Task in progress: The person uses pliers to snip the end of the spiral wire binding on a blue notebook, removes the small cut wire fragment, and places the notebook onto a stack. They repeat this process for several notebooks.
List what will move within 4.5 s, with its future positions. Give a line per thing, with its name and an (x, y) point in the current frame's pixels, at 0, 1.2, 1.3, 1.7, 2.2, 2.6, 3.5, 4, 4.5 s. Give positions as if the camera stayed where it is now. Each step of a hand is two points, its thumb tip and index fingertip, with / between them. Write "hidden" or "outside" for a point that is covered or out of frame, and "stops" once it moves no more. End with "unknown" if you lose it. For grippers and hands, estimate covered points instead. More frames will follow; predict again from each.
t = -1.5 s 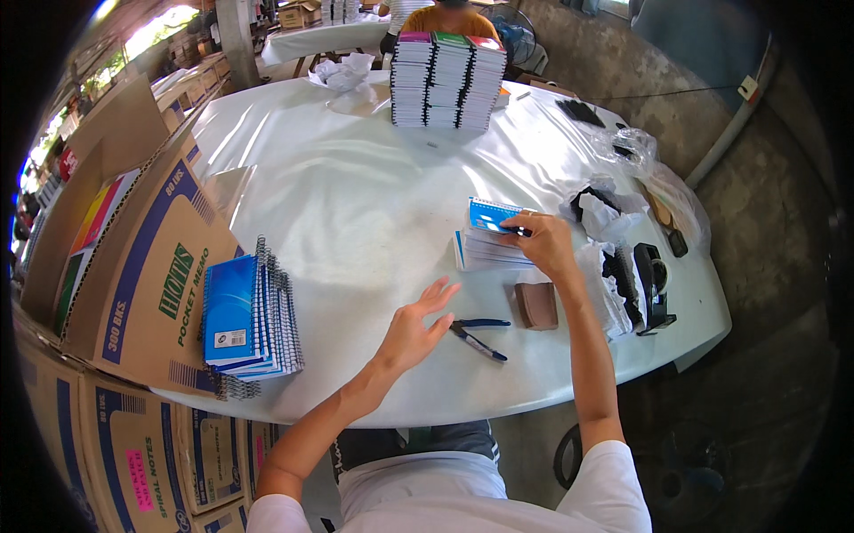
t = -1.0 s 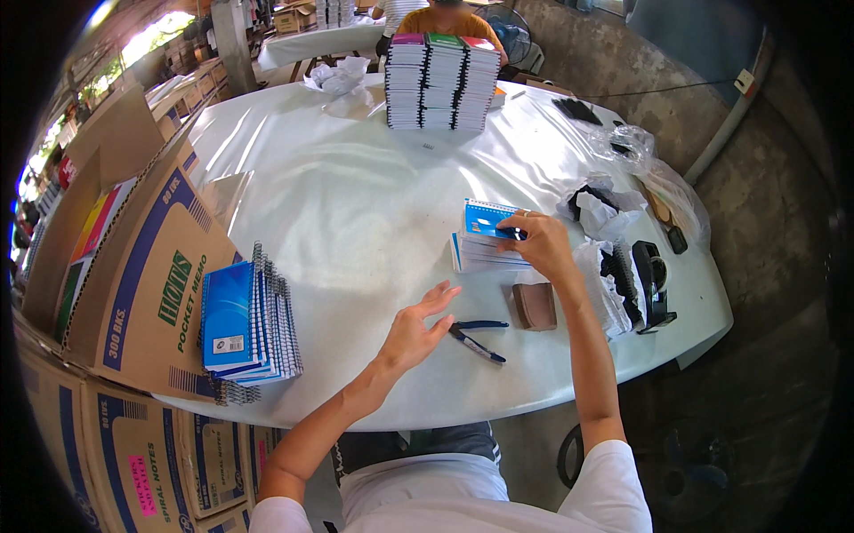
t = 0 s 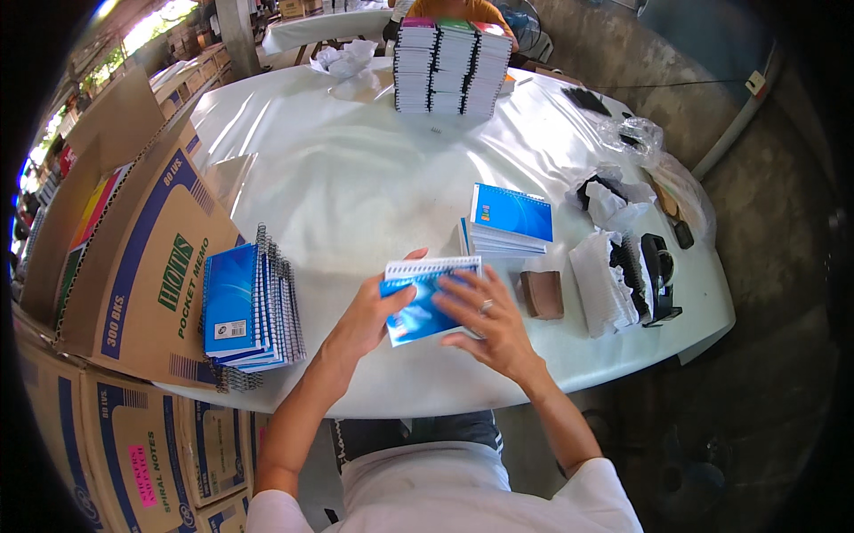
blue pocket notebook: (431, 301) (397, 351) (398, 351) (395, 349) (395, 349) (395, 348) (395, 349) (405, 345) (396, 342)
brown rubbing pad: (542, 293) (542, 293) (542, 293) (542, 293) (542, 293) (542, 293) (440, 324) (425, 330) (411, 322)
spiral wire coil: hidden (632, 239) (633, 233) (478, 335) (477, 337) (480, 340) (472, 353) (456, 346) (437, 346)
left hand: (418, 287)/(427, 258) (426, 355)/(434, 318) (428, 353)/(435, 314) (428, 352)/(435, 312) (429, 351)/(435, 311) (430, 353)/(437, 313) (412, 356)/(414, 288) (407, 354)/(408, 290) (396, 350)/(363, 275)
right hand: (453, 319)/(459, 280) (638, 246)/(638, 239) (633, 244)/(628, 230) (464, 342)/(457, 331) (461, 345)/(457, 333) (458, 347)/(456, 336) (457, 339)/(428, 323) (444, 333)/(421, 322) (427, 328)/(409, 317)

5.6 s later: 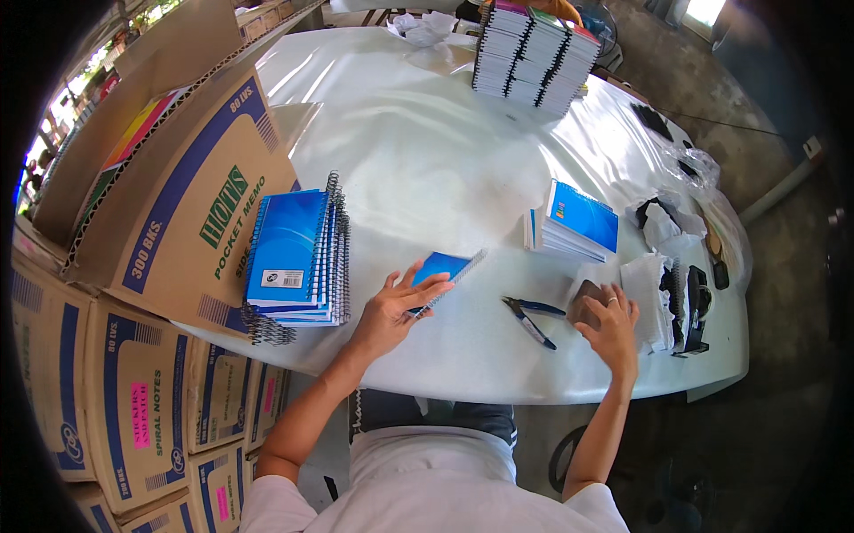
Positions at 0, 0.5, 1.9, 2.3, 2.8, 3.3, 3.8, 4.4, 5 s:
blue pocket notebook: (438, 280) (435, 280) (294, 236) (286, 235) stops
blue pocket notebook: (583, 217) (583, 217) (583, 217) (580, 219) (469, 305) (450, 328) (447, 327) stops
blue-handled cutting pliers: (530, 316) (471, 334) (526, 297) stops
spiral wire coil: (448, 284) (454, 277) (260, 236) (255, 230) stops
spiral wire coil: hidden hidden hidden hidden hidden hidden (664, 277) (541, 320) (532, 335)
left hand: (436, 318)/(438, 274) (443, 306)/(445, 266) (275, 248)/(274, 210) (283, 282)/(290, 232) (452, 292)/(463, 274) (453, 335)/(435, 263) (481, 337)/(488, 300) (475, 332)/(485, 294) (476, 331)/(489, 293)
right hand: (569, 323)/(579, 294) (467, 352)/(461, 324) (425, 256)/(416, 226) (581, 249)/(590, 223) (486, 332)/(491, 299) (464, 341)/(471, 326) (657, 283)/(663, 283) (547, 318)/(541, 305) (506, 334)/(500, 326)

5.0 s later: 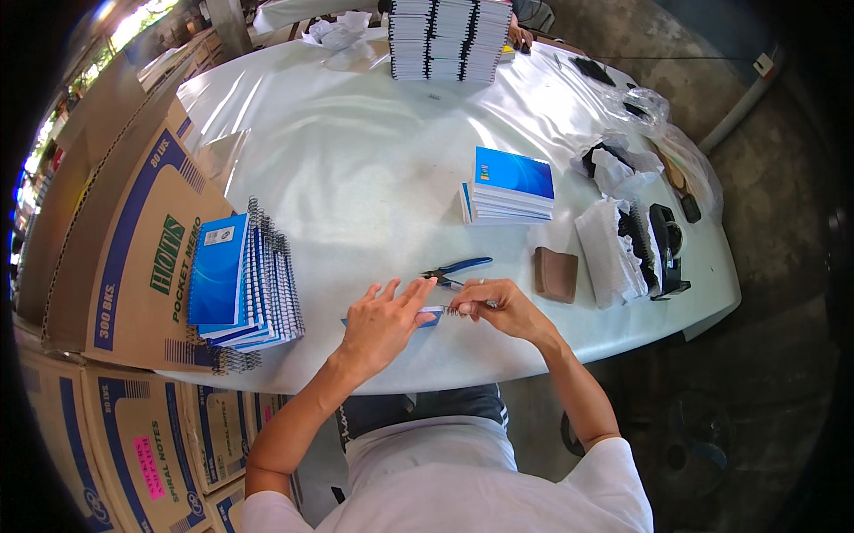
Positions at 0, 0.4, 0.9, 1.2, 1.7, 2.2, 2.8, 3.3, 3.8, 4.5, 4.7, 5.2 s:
blue pocket notebook: (394, 317) (389, 326) (391, 332) (376, 320) (391, 303) (397, 286) (404, 275) (408, 276) (376, 265) (366, 261) (360, 261) (210, 275)
blue-handled cutting pliers: (452, 273) (452, 273) (452, 273) (452, 273) (452, 273) (452, 273) (452, 273) (452, 273) (452, 273) (405, 314) (408, 333) (467, 285)
brown rubbing pad: (555, 274) (555, 274) (501, 297) (435, 308) (420, 284) (426, 259) (419, 245) (401, 254) (544, 260) (550, 265) stops
spiral wire coil: (486, 310) (485, 315) (474, 338) (461, 325) (460, 310) (443, 279) (432, 268) (416, 271) (388, 259) (385, 257) (384, 258) (241, 256)
left hand: (428, 318)/(432, 278) (435, 330)/(445, 291) (427, 341)/(434, 275) (408, 335)/(403, 267) (401, 323)/(394, 261) (401, 295)/(382, 223) (396, 275)/(374, 223) (395, 273)/(373, 229) (375, 281)/(371, 248) (376, 290)/(369, 243) (369, 288)/(371, 244) (278, 307)/(246, 242)
right hand: (459, 315)/(451, 308) (453, 326)/(450, 312) (508, 314)/(483, 287) (457, 312)/(434, 301) (448, 297)/(422, 285) (436, 272)/(419, 263) (431, 250)/(414, 247) (408, 247)/(403, 248) (524, 281)/(533, 252) (420, 330)/(404, 302) (417, 337)/(402, 317) (471, 291)/(465, 267)

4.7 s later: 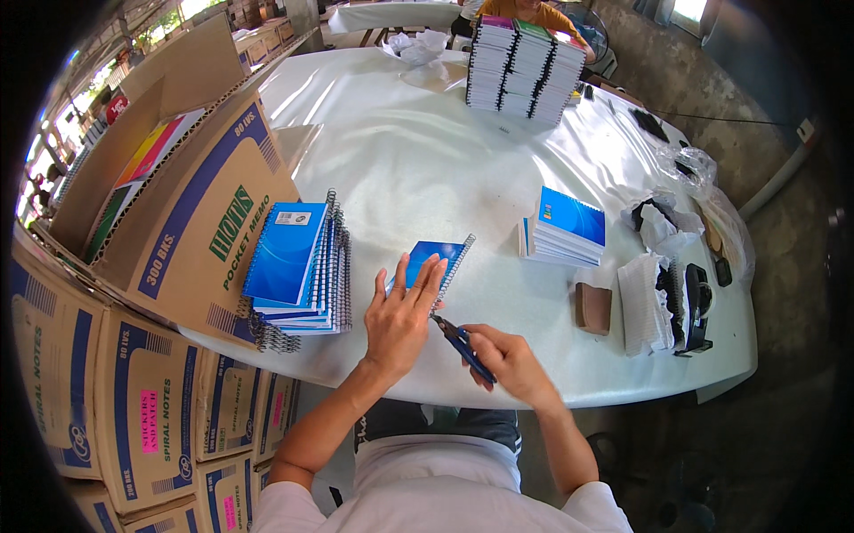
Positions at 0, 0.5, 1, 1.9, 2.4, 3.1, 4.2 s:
blue pocket notebook: (430, 270) (292, 249) (298, 253) (292, 244) stops
blue-handled cutting pliers: (462, 345) (515, 313) stops
spiral wire coil: (451, 273) (326, 240) (332, 237) (324, 238) stops
left hand: (427, 299)/(440, 258) (344, 296)/(327, 228) (266, 249)/(271, 236) (342, 376)/(340, 331) (385, 378)/(403, 350) (406, 379)/(430, 354) (436, 384)/(464, 364)
right hand: (465, 352)/(454, 331) (517, 320)/(515, 296) (312, 282)/(323, 228) (563, 243)/(569, 220) (562, 238)/(574, 216) (561, 234)/(563, 216) (566, 226)/(563, 218)

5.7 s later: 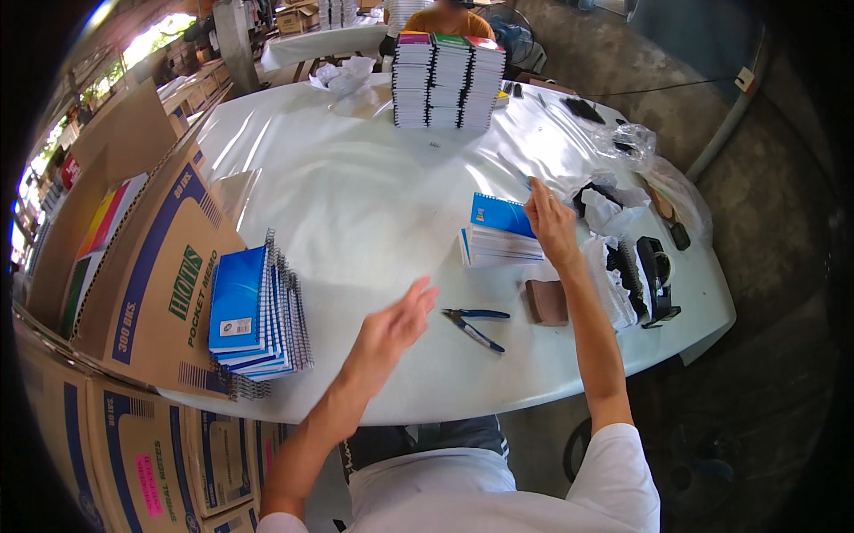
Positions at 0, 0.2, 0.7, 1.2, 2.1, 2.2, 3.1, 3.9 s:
blue pocket notebook: (506, 217) (446, 274) (402, 353) (407, 353) (402, 356) (401, 357) (397, 367) (403, 348)
brown rubbing pad: (547, 301) (547, 301) (547, 301) (547, 301) (547, 301) (547, 301) (546, 301) (433, 328)
spiral wire coil: hidden hidden hidden (625, 263) (476, 343) (478, 343) (478, 378) (465, 349)
left hand: (424, 313)/(428, 283) (415, 260)/(430, 256) (388, 356)/(360, 305) (417, 362)/(432, 328) (422, 358)/(428, 322) (423, 358)/(428, 322) (434, 382)/(449, 351) (418, 358)/(408, 290)
right hand: (523, 210)/(525, 184) (465, 299)/(454, 273) (421, 360)/(426, 338) (611, 262)/(625, 260) (459, 354)/(451, 339) (459, 354)/(453, 340) (551, 329)/(534, 297) (455, 335)/(434, 327)

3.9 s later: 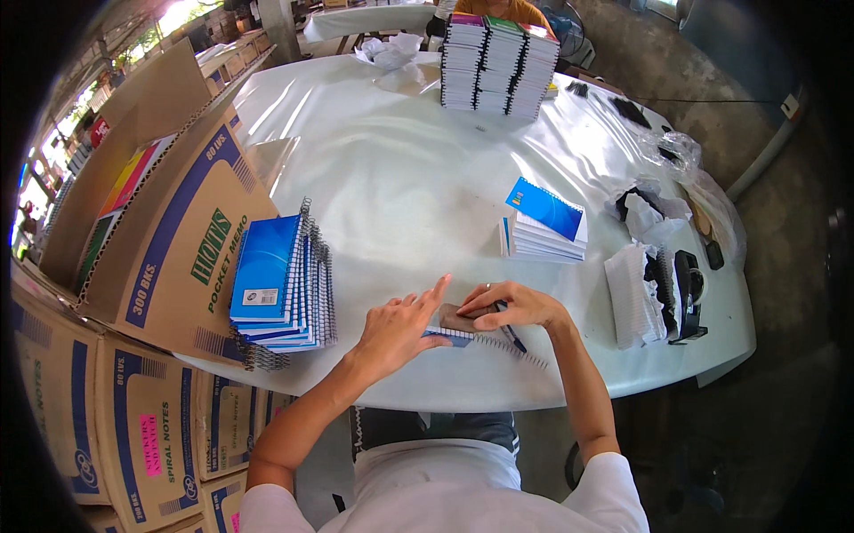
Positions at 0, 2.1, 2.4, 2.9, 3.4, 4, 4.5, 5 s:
blue pocket notebook: (430, 334) (416, 291) (411, 291) (404, 282) (314, 286) (260, 278) stops
blue-handled cutting pliers: (507, 328) (442, 341) (438, 340) (441, 350) (464, 303) stops
brown rubbing pad: (466, 318) (581, 314) stops
spiral wire coil: (494, 344) (430, 292) (427, 290) (429, 281) (312, 278) (236, 279) stops
left hand: (444, 347)/(443, 276) (413, 321)/(411, 280) (404, 323)/(407, 277) (406, 314)/(415, 270) (268, 286)/(261, 211) (249, 263)/(249, 232) (221, 240)/(246, 232) (214, 300)/(195, 254)
right hand: (486, 329)/(464, 317) (451, 360)/(435, 337) (443, 362)/(431, 339) (455, 346)/(438, 338) (354, 316)/(338, 275) (419, 269)/(400, 254) (316, 291)/(328, 233) (479, 231)/(500, 187)

